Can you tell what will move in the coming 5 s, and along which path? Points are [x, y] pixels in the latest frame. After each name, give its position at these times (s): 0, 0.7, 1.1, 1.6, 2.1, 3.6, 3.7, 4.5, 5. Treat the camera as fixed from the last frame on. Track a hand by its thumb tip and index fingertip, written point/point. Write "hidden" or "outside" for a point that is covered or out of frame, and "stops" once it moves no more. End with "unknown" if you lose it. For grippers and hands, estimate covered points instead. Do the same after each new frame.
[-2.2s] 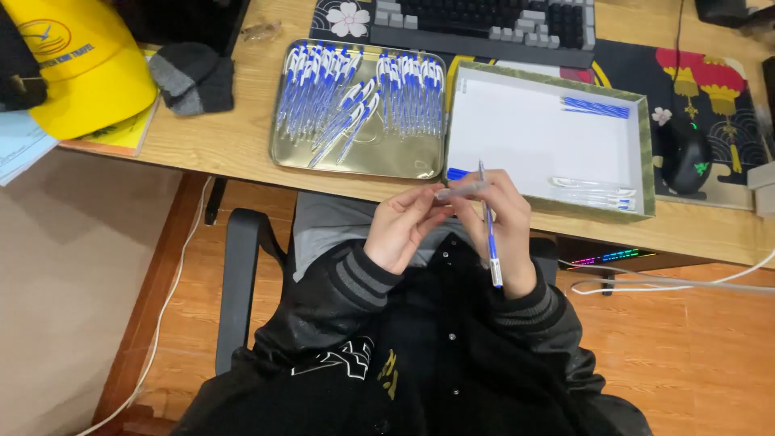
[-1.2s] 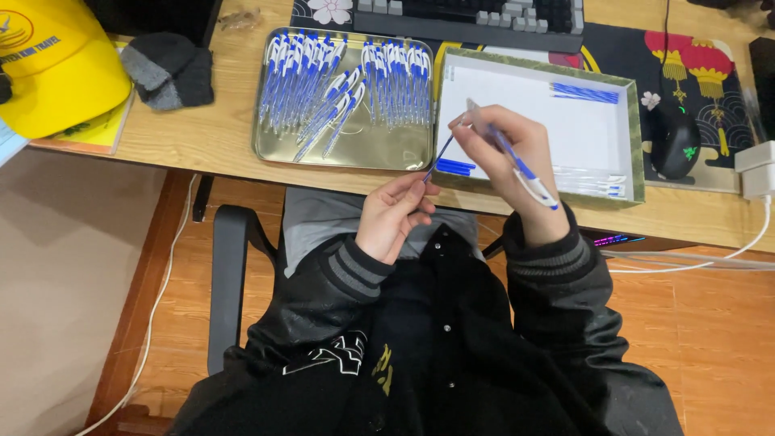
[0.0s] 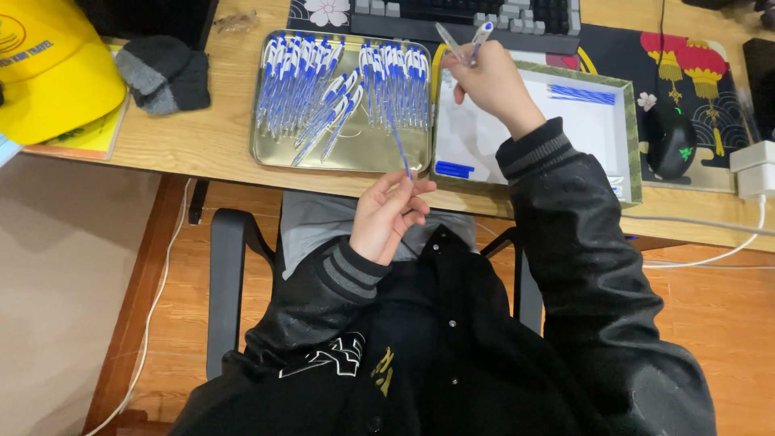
blue and white ballpoint pen: [478, 42] [586, 114] [591, 111] [591, 153] [604, 160] [502, 223] [518, 233] [484, 247] [486, 243]
clear pen barrel: [452, 44] hidden hidden [582, 155] [583, 171] stops
blue ink refill: [398, 143] [571, 101] [573, 97] [586, 93] [586, 93] hidden hidden hidden hidden
clear pen with white clip: hidden hidden hidden hidden hidden [313, 137] [316, 138] [430, 212] [427, 228]
left hand: [410, 182]/[417, 174] [422, 187]/[444, 188] [432, 195]/[450, 205] [433, 197]/[451, 209] [415, 182]/[435, 190] [339, 144]/[332, 136] [354, 139]/[349, 129] [434, 215]/[424, 196] [428, 216]/[429, 201]
right hand: [452, 61]/[441, 69] [597, 104]/[584, 111] [587, 105]/[577, 93] [593, 151]/[573, 154] [590, 154]/[588, 155] [471, 196]/[461, 188] [480, 200]/[458, 189] [443, 222]/[444, 213] [443, 228]/[440, 216]

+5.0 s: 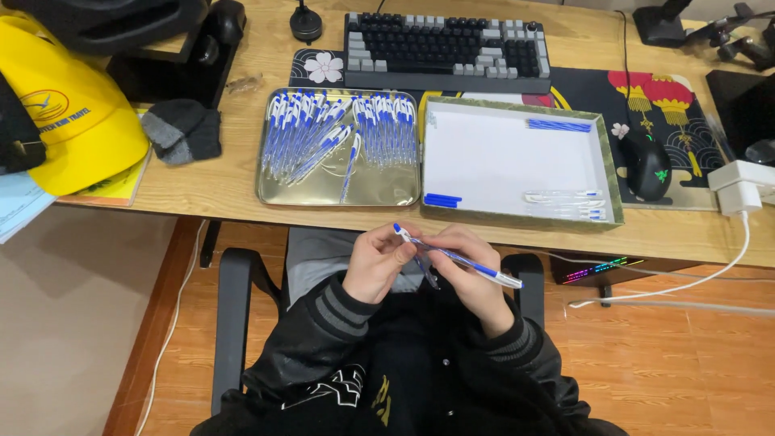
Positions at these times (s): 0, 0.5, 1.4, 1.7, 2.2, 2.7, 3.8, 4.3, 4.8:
blue and white ballpoint pen: [470, 263] [429, 280] [429, 288] [428, 293] [431, 303] [430, 286] [469, 262] [474, 259] [487, 254]
clear pen with white clip: [417, 253] [404, 239] [412, 249] [419, 259] [427, 274] [417, 248] [438, 201] [433, 199] [439, 217]
black computer mouse: [647, 165] [647, 165] [633, 145] [639, 149] [635, 149] [634, 157] stops
left hand: [418, 242]/[419, 229] [402, 228]/[409, 221] [412, 235]/[419, 228] [429, 248]/[433, 244] [442, 270]/[449, 263] [420, 247]/[425, 242] [424, 202]/[423, 177] [426, 203]/[423, 179] [447, 218]/[444, 201]
right hand: [429, 251]/[426, 240] [658, 156]/[647, 145] [629, 148]/[646, 127] [632, 155]/[656, 128] [628, 151]/[645, 129] [658, 137]/[707, 114] [435, 221]/[437, 207] [437, 214]/[436, 206] [445, 218]/[442, 207]

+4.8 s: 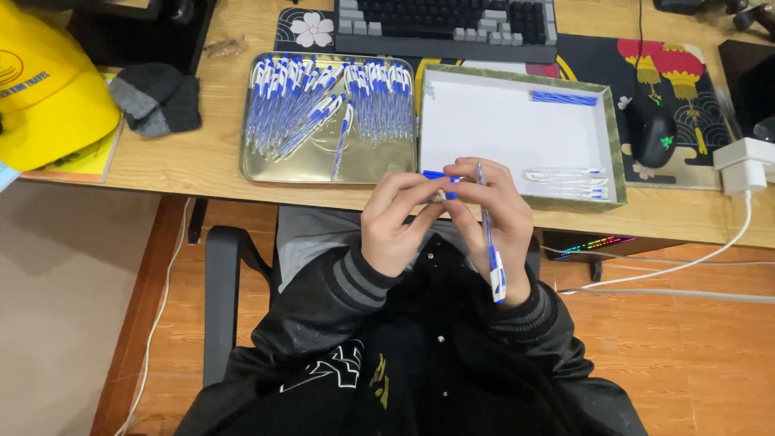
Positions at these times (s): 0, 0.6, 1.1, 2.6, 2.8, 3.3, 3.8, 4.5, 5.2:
blue and white ballpoint pen: [490, 236] [494, 165] [480, 173] [517, 115] [482, 63] [469, 74] [500, 130] [566, 123] [586, 158]
clear pen with white clip: [440, 195] [389, 180] [396, 206] [467, 64] [451, 66] [454, 52] [463, 100] [519, 126] [569, 150]
blue pen plunger: [449, 195] [459, 137] [436, 172] stops
blue ink refill: hidden hidden hidden [432, 145] [430, 146] [392, 145] [474, 107] [547, 103] [557, 104]
left hand: [448, 196]/[445, 178] [396, 186]/[396, 169] [397, 189]/[393, 160] [409, 191]/[421, 185] [408, 190]/[420, 183] [395, 182]/[408, 177] [402, 187]/[420, 171] [401, 187]/[420, 188] [367, 168]/[388, 165]
right hand: [447, 196]/[444, 185] [459, 143]/[459, 136] [433, 155]/[427, 154] [451, 95]/[447, 106] [446, 82]/[457, 89] [451, 66]/[449, 83] [467, 112]/[469, 104] [556, 109]/[556, 99] [564, 150]/[560, 143]

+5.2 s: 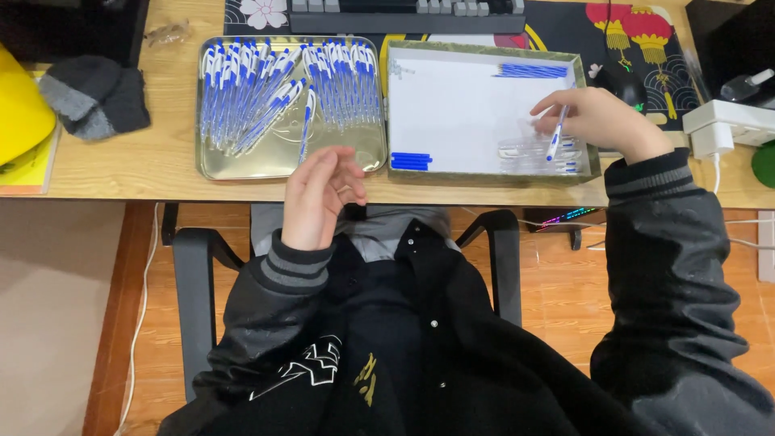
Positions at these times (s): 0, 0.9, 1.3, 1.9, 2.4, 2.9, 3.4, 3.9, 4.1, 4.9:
blue and white ballpoint pen: [558, 131] [509, 128] [488, 129] [609, 97] [548, 140] [549, 158] [428, 243] [431, 236] [431, 234] [437, 239]
clear pen with white clip: [306, 125] [306, 125] [306, 125] [306, 125] [306, 116] [342, 132] [343, 179] [376, 177] [378, 179] [391, 210]
left hand: [333, 157]/[354, 153] [342, 164]/[365, 163] [342, 164]/[365, 163] [328, 159]/[349, 157] [323, 119]/[319, 115] [341, 142]/[344, 115] [324, 157]/[346, 139] [370, 175]/[363, 160] [371, 177]/[366, 162] [398, 208]/[392, 196]
right hand: [536, 124]/[532, 117] [524, 120]/[501, 123] [493, 127]/[478, 131] [596, 92]/[594, 84] [536, 129]/[531, 124] [503, 132]/[467, 132] [381, 216]/[374, 204] [395, 199]/[393, 187] [398, 197]/[394, 185] [401, 210]/[399, 198]

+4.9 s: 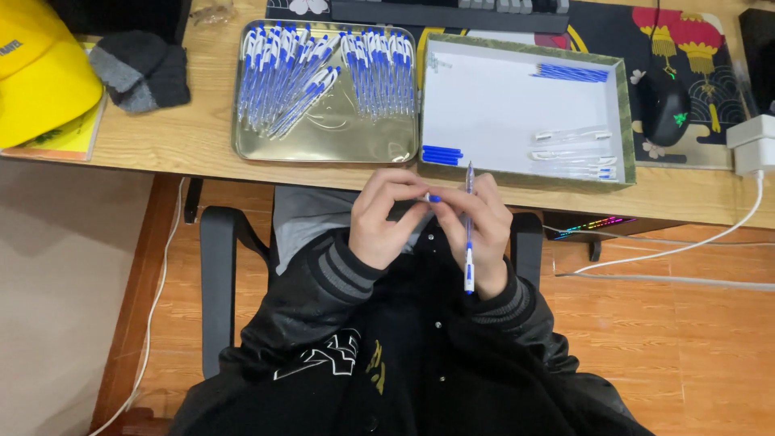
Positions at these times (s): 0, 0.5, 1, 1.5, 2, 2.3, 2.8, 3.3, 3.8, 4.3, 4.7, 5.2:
blue and white ballpoint pen: [470, 230] [478, 146] [486, 142] [491, 187] [673, 123] [601, 133] [606, 154] [484, 69] [472, 136] [585, 100] [566, 116] [430, 194]
clear pen with white clip: [427, 197] [410, 177] [407, 191] [461, 149] [634, 75] [583, 117] [579, 119] [575, 120] stops
blue pen plunger: [436, 199] [446, 128] [441, 143] stops
blue ink refill: hidden hidden hidden hidden [450, 167] [454, 163] [457, 167] [442, 155] [394, 132] [560, 76] [570, 86] [570, 86]
left hand: [431, 197]/[428, 184] [416, 182]/[412, 170] [408, 178]/[403, 154] [415, 178]/[422, 175] [432, 194]/[443, 187] [432, 191]/[443, 186] [433, 192]/[445, 189] [425, 185]/[437, 184] [397, 169]/[416, 173] [423, 187]/[453, 192] [426, 189]/[449, 198] [436, 213]/[449, 218]
right hand: [436, 198]/[434, 187] [447, 127]/[446, 124] [446, 120]/[437, 120] [441, 154]/[444, 144] [610, 75]/[608, 74] [591, 115]/[574, 111] [552, 120]/[537, 121] [459, 61]/[475, 71] [407, 129]/[394, 134] [589, 72]/[573, 73] [550, 92]/[548, 75] [596, 108]/[589, 73]

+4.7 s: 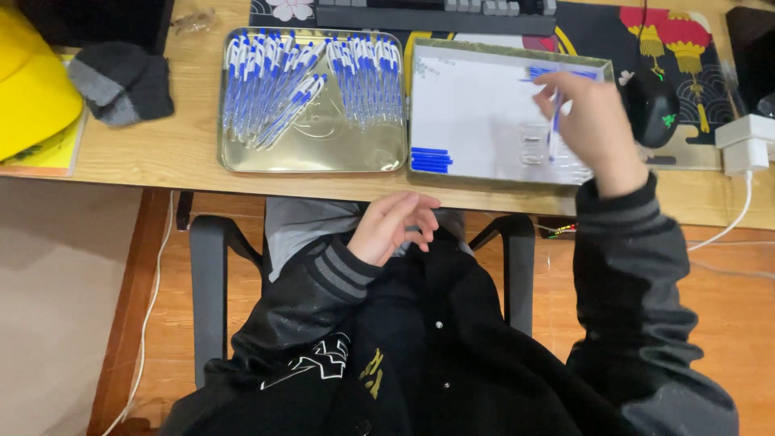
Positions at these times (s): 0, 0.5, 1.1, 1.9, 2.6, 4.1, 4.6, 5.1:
blue and white ballpoint pen: [555, 121] [420, 203] [421, 198] [418, 195] [417, 195] [417, 194] [454, 281] [396, 314]
black computer mouse: [653, 110] [653, 110] [643, 104] [660, 112] [658, 115] [659, 126] stops
left hand: [416, 198]/[439, 206] [426, 222]/[440, 226] [426, 210]/[440, 214] [415, 206]/[427, 232] [411, 199]/[431, 199] [421, 210]/[424, 196] [394, 188]/[398, 174] [306, 118]/[298, 109]
right hand: [538, 97]/[535, 81] [583, 114]/[576, 79] [632, 122]/[665, 81] [647, 117]/[684, 91] [642, 119]/[670, 99] [696, 98]/[727, 72] [458, 270]/[445, 277] [393, 309]/[372, 303]

